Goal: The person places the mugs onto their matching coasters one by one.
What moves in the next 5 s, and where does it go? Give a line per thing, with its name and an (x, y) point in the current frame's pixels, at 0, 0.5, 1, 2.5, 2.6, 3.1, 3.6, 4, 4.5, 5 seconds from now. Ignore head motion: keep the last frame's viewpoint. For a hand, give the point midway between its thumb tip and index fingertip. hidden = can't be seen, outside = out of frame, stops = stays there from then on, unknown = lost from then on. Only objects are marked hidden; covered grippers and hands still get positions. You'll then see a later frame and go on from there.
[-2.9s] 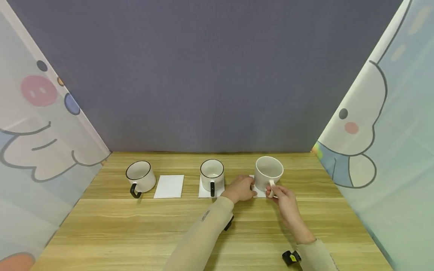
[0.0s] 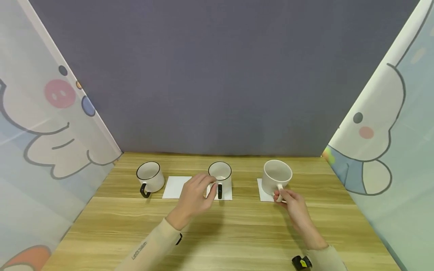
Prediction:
left hand: (214, 186) (199, 184) (180, 182) (134, 180) (133, 181) (137, 186) (142, 189) stops
right hand: (281, 194) (281, 195) (281, 195) (281, 195) (281, 195) (281, 194) (281, 194) (282, 194) (290, 192) (288, 185)

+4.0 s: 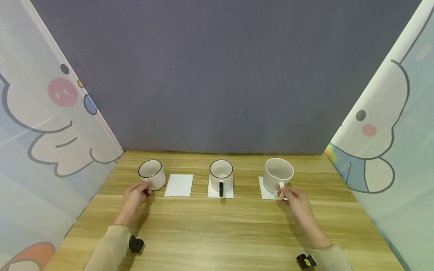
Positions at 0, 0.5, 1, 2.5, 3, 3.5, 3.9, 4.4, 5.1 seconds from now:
right hand: (284, 193) (292, 190) (290, 184) (257, 167) (246, 160) (235, 158) (222, 158) (207, 160) (191, 158)

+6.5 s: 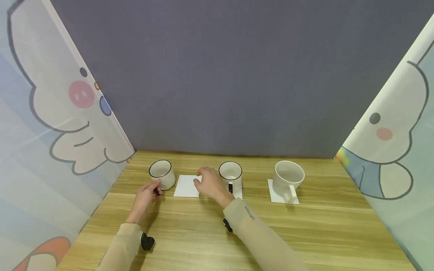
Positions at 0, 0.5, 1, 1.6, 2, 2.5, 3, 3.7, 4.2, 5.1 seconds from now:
white mug with black rim and handle: (162, 175) (162, 175) (162, 175) (162, 175) (162, 175) (162, 174) (162, 175) (164, 172) (167, 170) (176, 172)
left hand: (155, 186) (156, 186) (156, 187) (155, 186) (156, 186) (155, 187) (155, 187) (156, 185) (159, 184) (168, 187)
right hand: (192, 180) (193, 189) (195, 192) stops

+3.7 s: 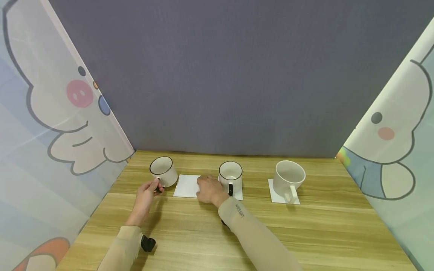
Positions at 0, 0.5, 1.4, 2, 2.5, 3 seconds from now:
white mug with black rim and handle: (163, 172) (166, 170) (176, 172) (181, 175) (184, 176) (185, 177)
left hand: (155, 185) (158, 184) (168, 187) (173, 190) (177, 191) (179, 191)

